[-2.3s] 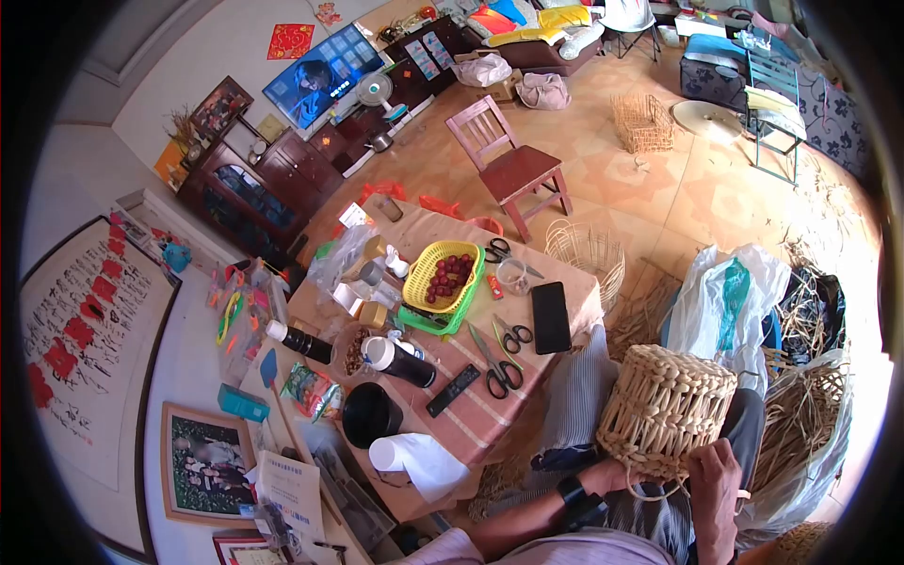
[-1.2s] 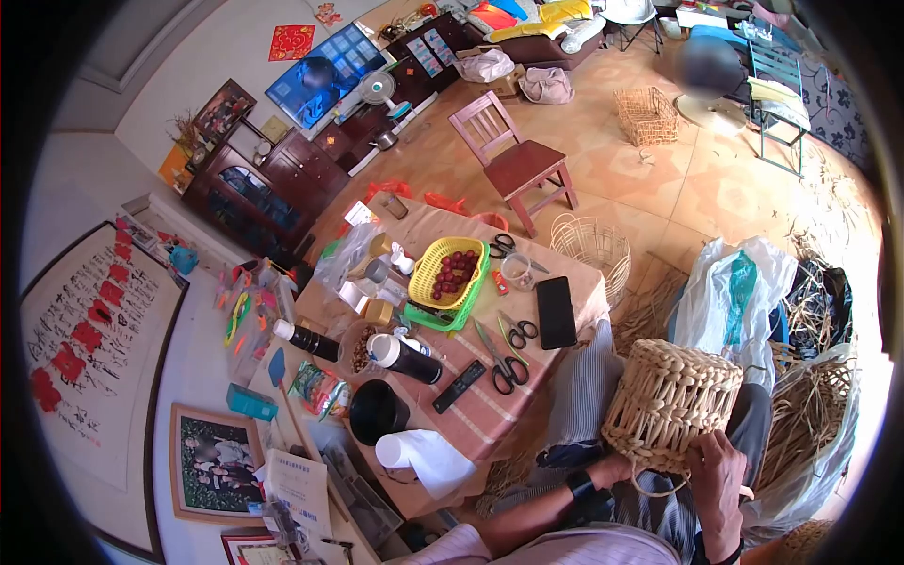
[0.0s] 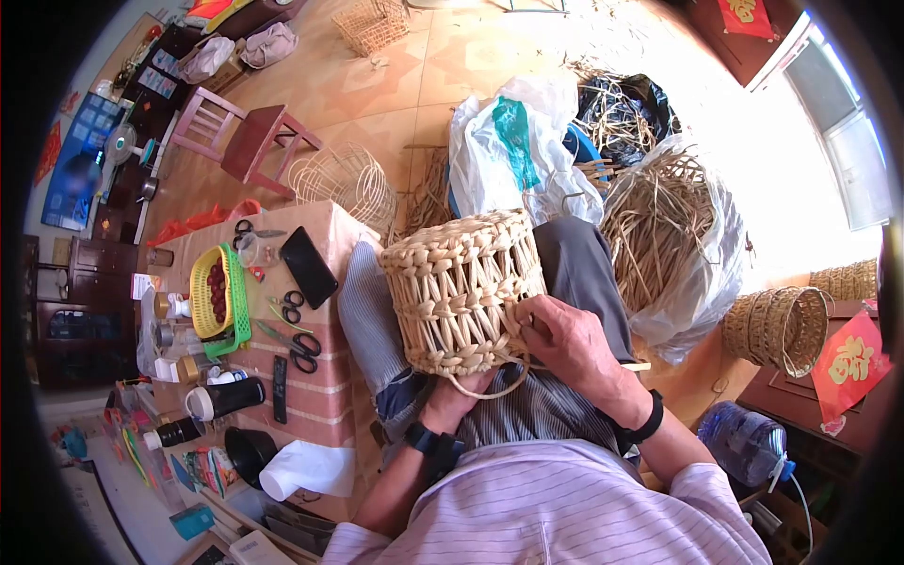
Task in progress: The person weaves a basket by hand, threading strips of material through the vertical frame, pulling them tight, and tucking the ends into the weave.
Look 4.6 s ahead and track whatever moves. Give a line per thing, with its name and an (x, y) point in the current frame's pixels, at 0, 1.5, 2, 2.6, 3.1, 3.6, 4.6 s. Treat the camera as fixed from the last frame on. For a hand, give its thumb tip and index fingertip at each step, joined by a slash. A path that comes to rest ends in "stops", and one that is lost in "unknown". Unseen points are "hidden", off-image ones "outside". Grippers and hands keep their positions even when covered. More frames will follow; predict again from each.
straw weaving strip: (633, 367) (571, 368) (581, 353) (577, 349) (572, 350) (576, 347) hidden
left hand: (497, 362)/(494, 332) (476, 421)/(494, 399) (672, 480)/(686, 487) (673, 492)/(686, 485) (676, 485)/(686, 478) (677, 476)/(683, 471) (470, 428)/(478, 429)
right hand: (524, 333)/(526, 315) (530, 345)/(538, 336) (520, 328)/(525, 318) (503, 317)/(511, 313) (502, 317)/(510, 312) (506, 317)/(513, 315) (530, 339)/(538, 335)

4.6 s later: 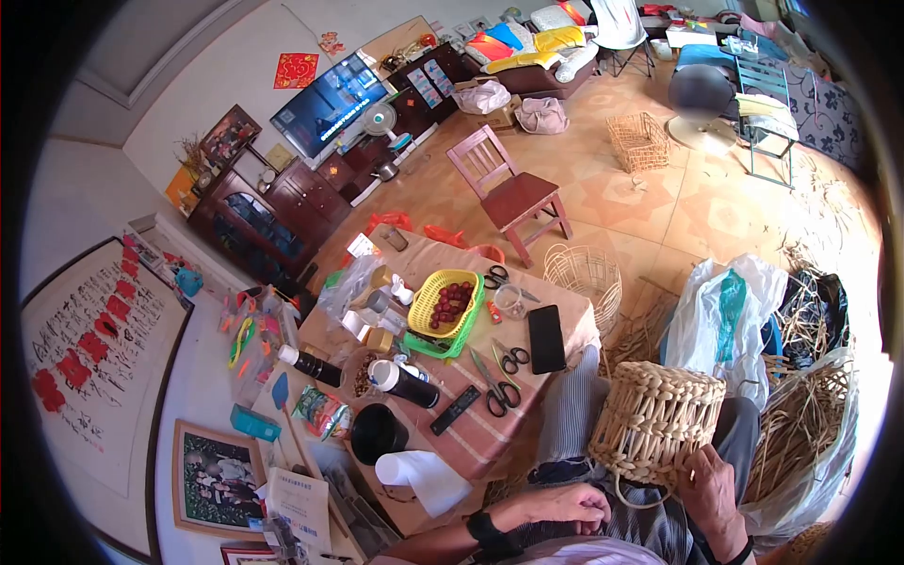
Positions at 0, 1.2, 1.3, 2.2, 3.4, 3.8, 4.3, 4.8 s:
straw weaving strip: hidden (664, 490) (676, 497) (702, 485) (741, 485) (724, 500) stops
left hand: (604, 518)/(603, 523) (618, 473)/(628, 464) (628, 469)/(638, 453) (625, 461)/(633, 444) (618, 447)/(649, 445) (629, 450)/(658, 450) (635, 461)/(660, 451) (641, 462)/(665, 452)
right hand: (685, 474)/(693, 472) (679, 493)/(689, 485) (683, 490)/(697, 485) (732, 486)/(735, 498) (681, 470)/(689, 468) (672, 465)/(677, 461) stops

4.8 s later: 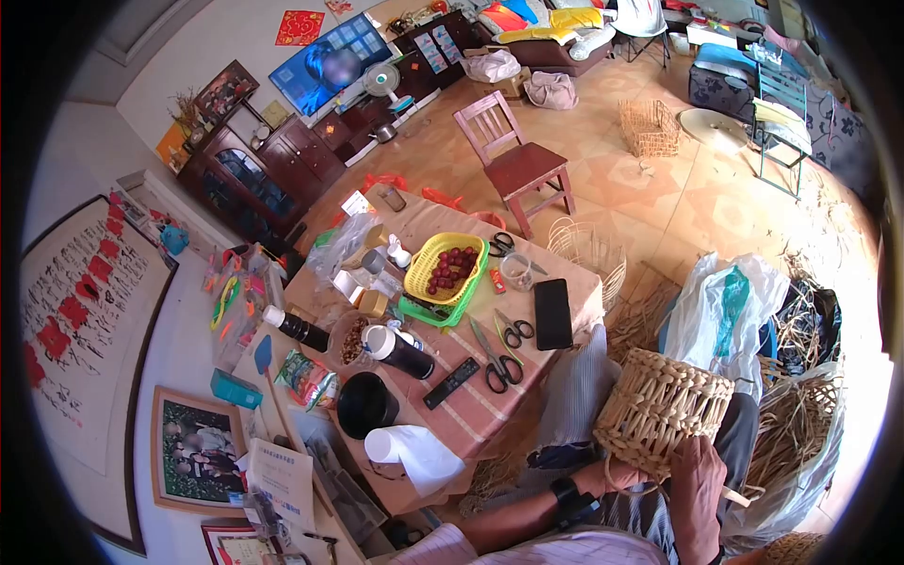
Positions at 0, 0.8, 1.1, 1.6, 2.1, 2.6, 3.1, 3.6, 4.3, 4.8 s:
straw weaving strip: (734, 496) (733, 490) (743, 492) (742, 492) (748, 497) (743, 498) (742, 499) (752, 488) (745, 489) (727, 481)
left hand: (642, 450)/(666, 442) (644, 441)/(669, 442) (645, 437)/(673, 442) (641, 442)/(667, 445) (645, 455)/(665, 441) (649, 460)/(661, 436) (648, 462)/(660, 435) (632, 464)/(643, 435) (640, 446)/(655, 426) (645, 465)/(659, 431)
right hand: (678, 461)/(683, 458) (678, 458)/(682, 455) (682, 467)/(691, 464) (679, 464)/(686, 461) (687, 463)/(694, 464) (681, 473)/(685, 471) (682, 464)/(686, 467) (700, 449)/(704, 453) (689, 470)/(695, 457) (781, 507)/(782, 504)

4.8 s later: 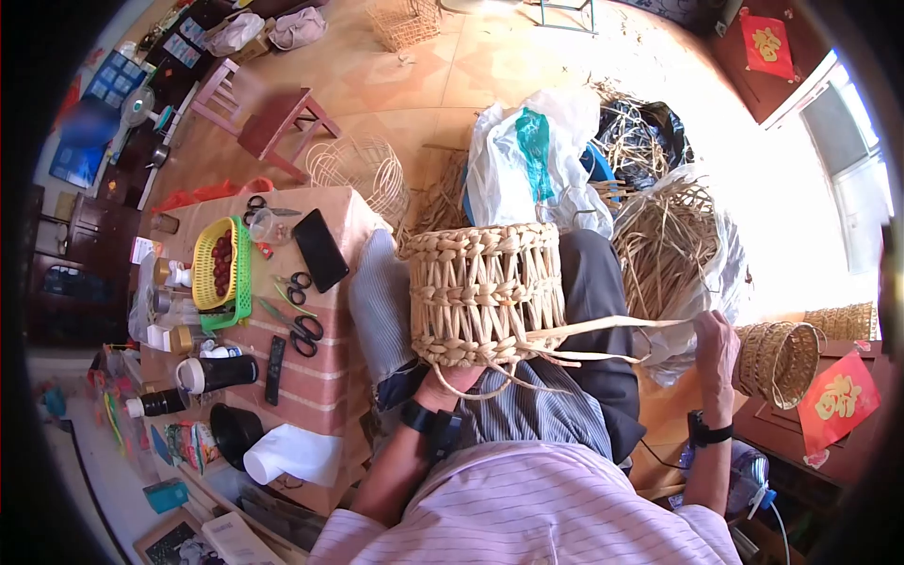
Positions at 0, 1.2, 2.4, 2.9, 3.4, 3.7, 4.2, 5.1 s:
straw weaving strip: (614, 323) (618, 334) (597, 327) (593, 322) (626, 307) (623, 307) (613, 315) (544, 340)
left hand: (502, 351)/(494, 310) (461, 374)/(459, 347) (479, 347)/(497, 331) (477, 352)/(490, 311) (468, 333)/(487, 297) (466, 320)/(486, 295) (488, 333)/(502, 309) (507, 340)/(508, 314)
right hand: (701, 327)/(700, 324) (540, 349)/(551, 342) (560, 358)/(561, 351) (562, 341)/(556, 346) (556, 330)/(571, 329) (538, 330)/(548, 324) (536, 343)/(525, 335) (543, 326)/(550, 323)

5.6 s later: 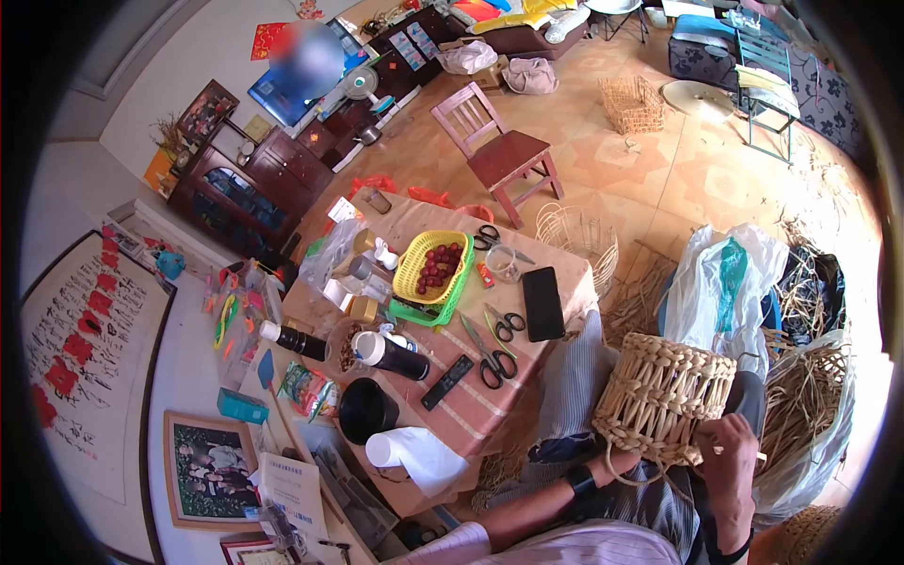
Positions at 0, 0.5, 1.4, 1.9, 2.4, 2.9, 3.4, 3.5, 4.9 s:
straw weaving strip: (699, 452) (692, 454) (747, 485) (747, 485) (746, 484) (753, 481) (703, 462) (704, 466) (723, 460)
left hand: (651, 440)/(658, 417) (655, 449)/(666, 426) (621, 430)/(638, 428) (638, 450)/(645, 419) (648, 456)/(663, 417) (640, 445)/(661, 426) (642, 462)/(653, 432) (641, 459)/(650, 430) (623, 426)/(629, 413)
right hand: (707, 438)/(711, 436) (706, 444)/(709, 435) (701, 453)/(708, 446) (700, 447)/(705, 439) (700, 452)/(707, 434) (704, 457)/(711, 441) (722, 466)/(727, 456) (731, 470)/(735, 462) (765, 449)/(736, 478)

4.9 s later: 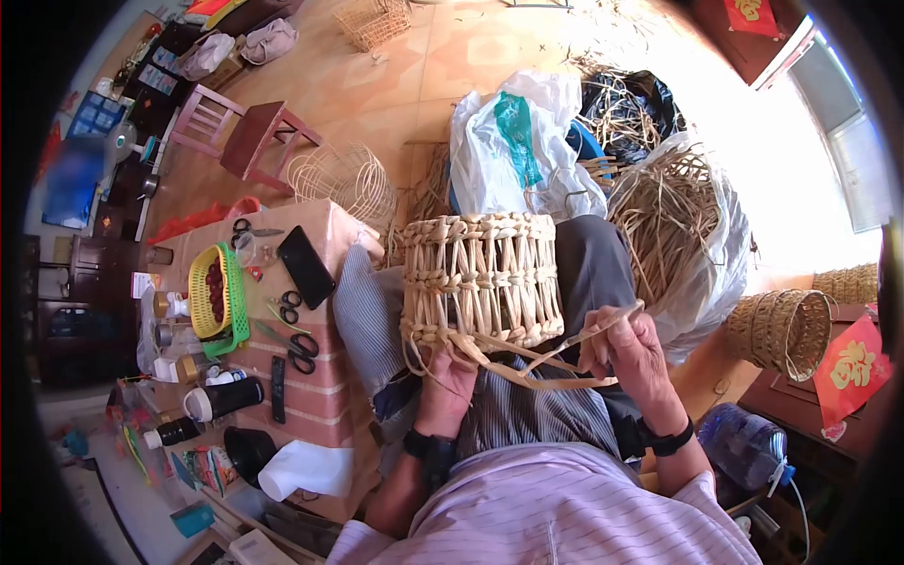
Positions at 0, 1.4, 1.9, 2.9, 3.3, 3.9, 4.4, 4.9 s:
woven straw basket: (479, 280) (456, 291) (451, 291) (457, 288) (458, 286) (457, 287) (458, 286) (463, 283)
straw weaving strip: (565, 343) (504, 360) (582, 352) (575, 369) (580, 361) (587, 373) (590, 366) hidden
left hand: (439, 347)/(442, 327) (474, 345)/(477, 322) (475, 340)/(480, 326) (484, 340)/(501, 328) (482, 338)/(501, 327) (497, 343)/(510, 335) (497, 351)/(508, 341) (489, 349)/(499, 329)
right hand: (620, 307)/(600, 353) (511, 342)/(517, 336) (474, 344)/(472, 330) (470, 349)/(469, 342) (480, 350)/(477, 343) (475, 363)/(479, 360) (474, 356)/(484, 358) (469, 343)/(480, 340)

